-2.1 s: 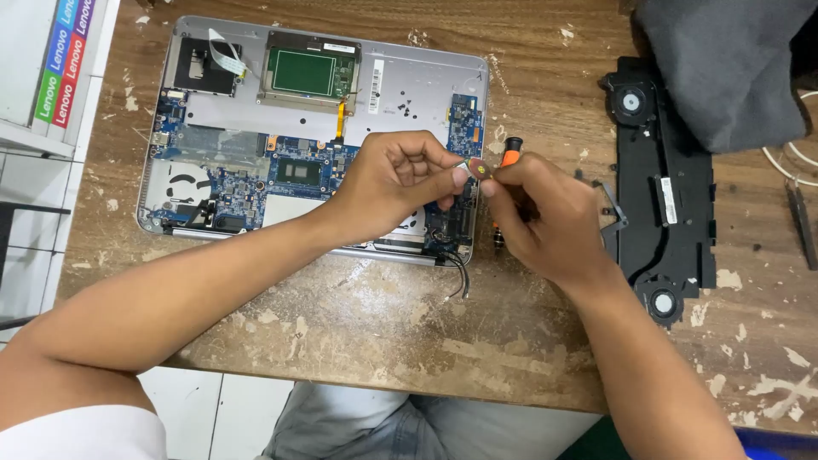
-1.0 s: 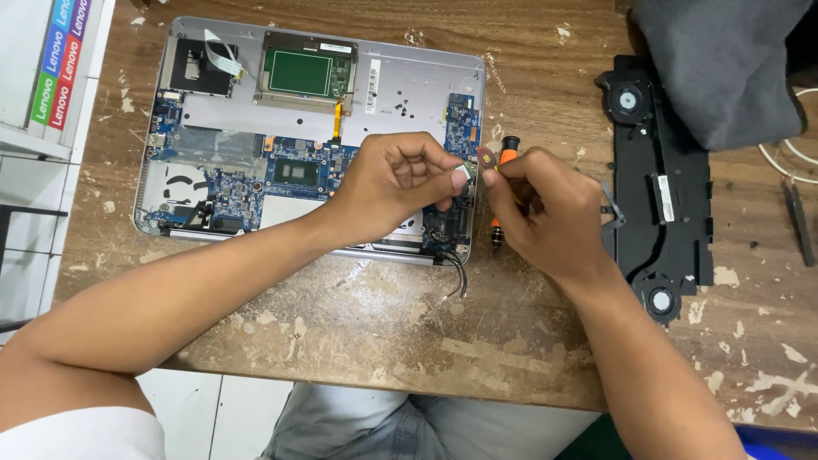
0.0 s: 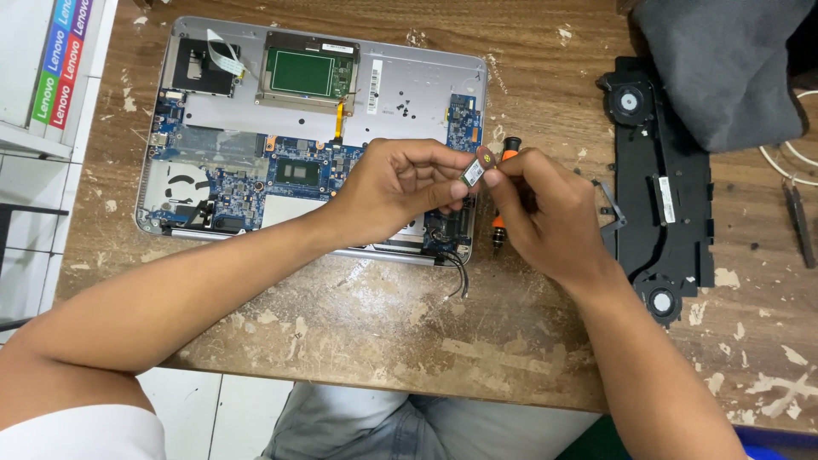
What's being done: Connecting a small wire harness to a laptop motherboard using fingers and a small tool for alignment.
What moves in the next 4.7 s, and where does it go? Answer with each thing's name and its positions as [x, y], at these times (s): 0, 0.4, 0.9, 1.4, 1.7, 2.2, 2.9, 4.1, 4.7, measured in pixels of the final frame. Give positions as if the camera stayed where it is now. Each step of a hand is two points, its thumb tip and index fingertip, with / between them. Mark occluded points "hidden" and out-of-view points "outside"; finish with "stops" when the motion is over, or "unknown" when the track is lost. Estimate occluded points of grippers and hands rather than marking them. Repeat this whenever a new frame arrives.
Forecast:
yellow toothbrush: [488, 161] [487, 162] [475, 181] [473, 185] [471, 184] [475, 180] stops
small circuit card with white label: [473, 172] [473, 175] [474, 165] [473, 169] [471, 168] [468, 165] [466, 165] [463, 164] [461, 159]
left hand: [463, 188]/[478, 164] [463, 188]/[476, 163] [462, 184]/[472, 159] [462, 188]/[471, 158] [461, 190]/[467, 159] [464, 191]/[470, 162] [463, 187]/[466, 160] stops
right hand: [490, 173]/[491, 183] [495, 173]/[491, 181] [487, 181]/[476, 190] [484, 188]/[479, 197] [481, 190]/[485, 199] stops

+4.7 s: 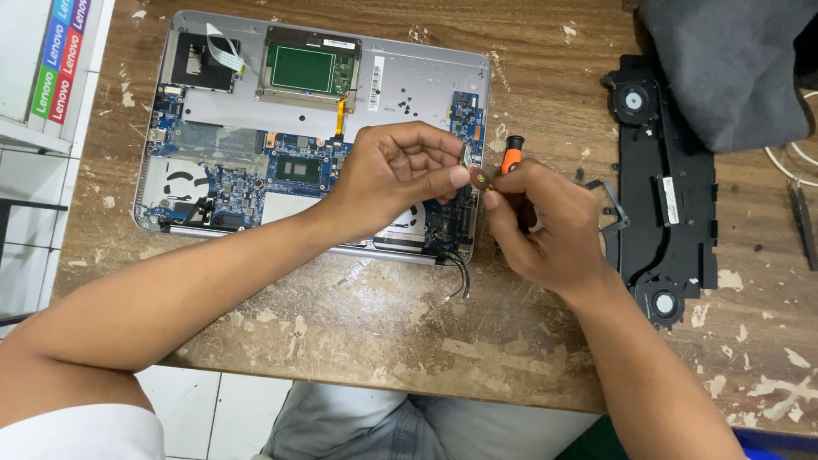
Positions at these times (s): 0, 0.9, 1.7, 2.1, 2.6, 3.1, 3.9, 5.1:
yellow toothbrush: [482, 181] [479, 176] [479, 175] [479, 175] [482, 172] [500, 170] [481, 181] [479, 180]
small circuit card with white label: [464, 157] [464, 155] [463, 155] [466, 156] [478, 186] [469, 162] stops
left hand: [461, 178]/[465, 154] [463, 178]/[464, 150] [464, 178]/[467, 150] [466, 180]/[469, 151] [474, 191]/[479, 162] [465, 180]/[471, 155] stops
right hand: [487, 187]/[490, 199] [486, 187]/[484, 194] [488, 186]/[482, 195] [487, 186]/[484, 192] [489, 183]/[485, 188] [506, 179]/[506, 185] [489, 190]/[487, 197] [488, 190]/[487, 202]

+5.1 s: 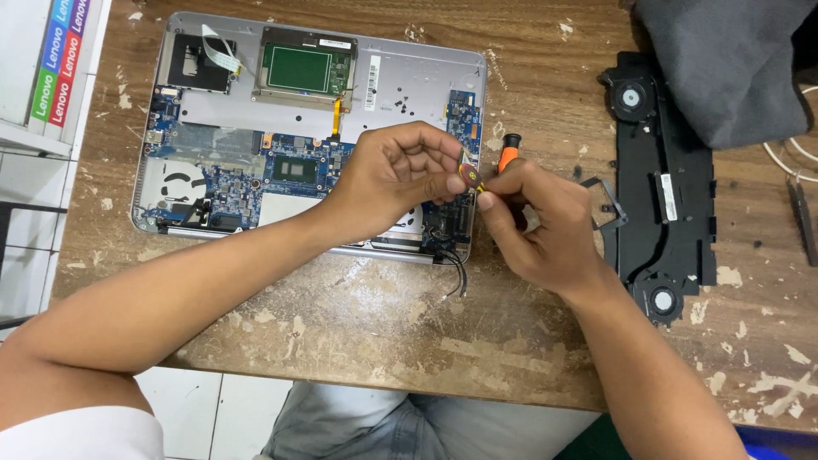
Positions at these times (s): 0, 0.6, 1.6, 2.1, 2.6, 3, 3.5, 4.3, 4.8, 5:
yellow toothbrush: [474, 179] [473, 180] [473, 180] [476, 175] [477, 173] [473, 178] [488, 158] [473, 180] [479, 167] [478, 167]
small circuit card with white label: [461, 160] [466, 162] [465, 163] [473, 190] [461, 153] [470, 189] [472, 187] [464, 182] [474, 192] [473, 193]
left hand: [464, 183]/[465, 155] [464, 186]/[469, 161] [463, 186]/[470, 160] [468, 197]/[474, 164] [456, 168]/[464, 148] [469, 192]/[472, 165] [472, 214]/[470, 177] [467, 198]/[462, 166] [468, 219]/[472, 182] [466, 219]/[471, 184]
right hand: [483, 189]/[483, 200] [483, 191]/[484, 201] [481, 190]/[484, 200] [483, 188]/[484, 193] [487, 184]/[488, 192] [480, 187]/[482, 197] [503, 168]/[497, 175] [484, 186]/[481, 199] [496, 175]/[485, 182] [493, 174]/[482, 181]

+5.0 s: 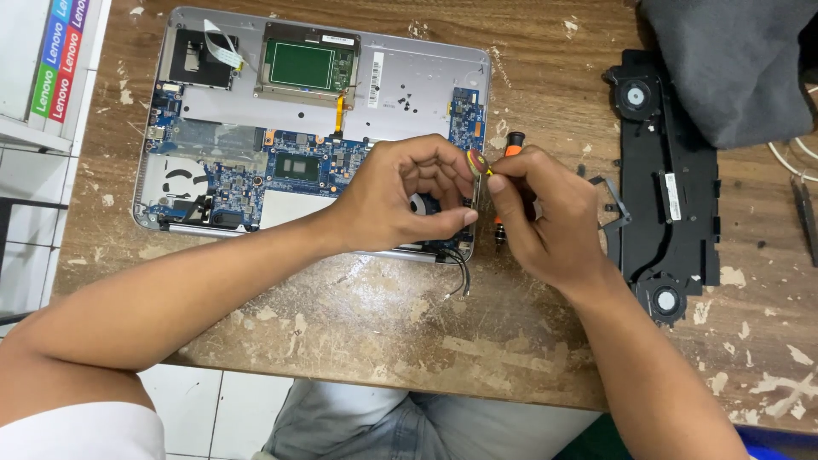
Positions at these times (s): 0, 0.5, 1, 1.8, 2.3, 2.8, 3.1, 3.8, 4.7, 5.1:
yellow toothbrush: [482, 165] [479, 166] [476, 172] [474, 183] [478, 189] [485, 164] [480, 167] [477, 169] [475, 175] [474, 177]
right hand: [497, 172]/[485, 179] [494, 173]/[482, 179] [488, 177]/[479, 188] [487, 188]/[482, 197] [491, 195]/[481, 200] [502, 172]/[491, 181] [496, 174]/[486, 183] [493, 176]/[483, 184] [492, 182]/[483, 192] [492, 185]/[484, 195]

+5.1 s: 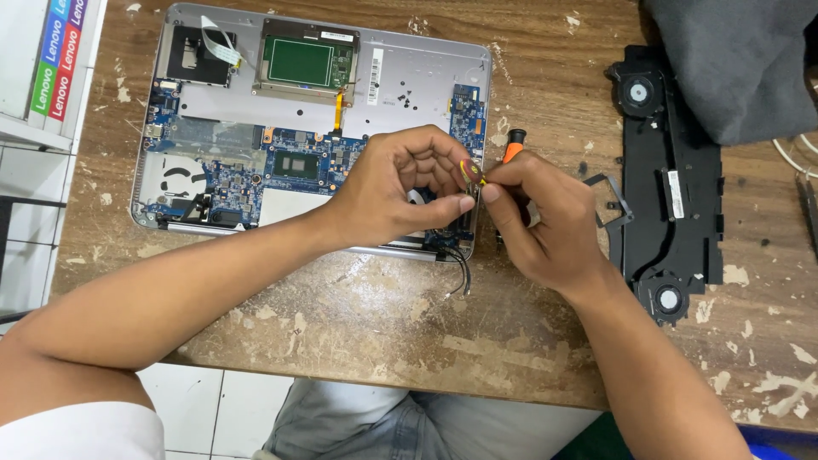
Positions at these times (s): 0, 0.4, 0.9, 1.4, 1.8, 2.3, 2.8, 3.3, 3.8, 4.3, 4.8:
yellow toothbrush: [474, 175] [473, 177] [500, 152] [488, 155] [479, 163] [476, 168] [475, 173] [473, 180] [489, 155] [481, 160] [479, 164]
right hand: [492, 182]/[485, 192] [490, 182]/[482, 192] [513, 165]/[504, 171] [504, 164]/[491, 172] [494, 172]/[484, 181] [492, 176]/[483, 187] [493, 181]/[483, 192] [489, 187]/[482, 197] [505, 164]/[494, 174] [498, 169]/[487, 178] [493, 174]/[485, 181]

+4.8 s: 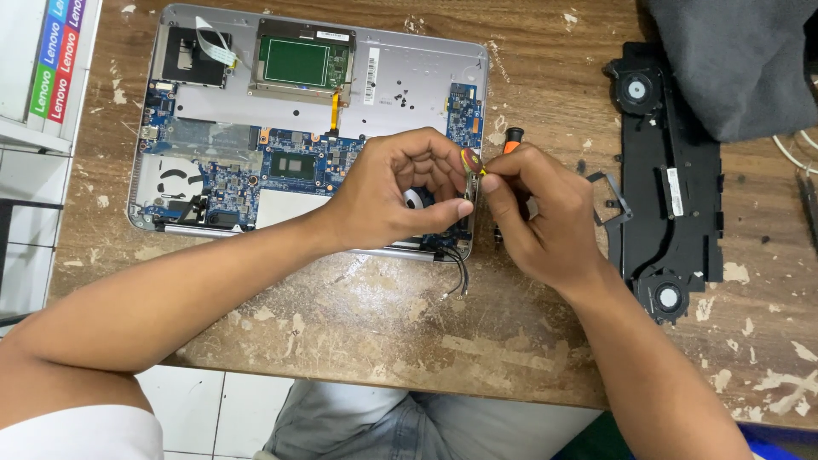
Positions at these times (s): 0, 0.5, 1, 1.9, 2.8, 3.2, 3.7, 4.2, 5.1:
yellow toothbrush: [476, 164] [473, 169] [472, 176] [478, 158] [475, 165] [473, 173] [469, 183] [494, 176] [495, 197]
left hand: [466, 206]/[470, 173] [467, 199]/[471, 168] [464, 198]/[472, 167] [466, 202]/[472, 171] [466, 201]/[470, 171] [464, 199]/[470, 171] [465, 201]/[473, 170] [467, 197]/[474, 166] [463, 197]/[467, 156]
right hand: [489, 173]/[482, 181] [488, 177]/[480, 187] [487, 181]/[479, 195] [495, 167]/[484, 173] [488, 174]/[478, 180] [488, 176]/[480, 190] [485, 187]/[477, 197] [510, 183]/[494, 195] [487, 170]/[479, 175]

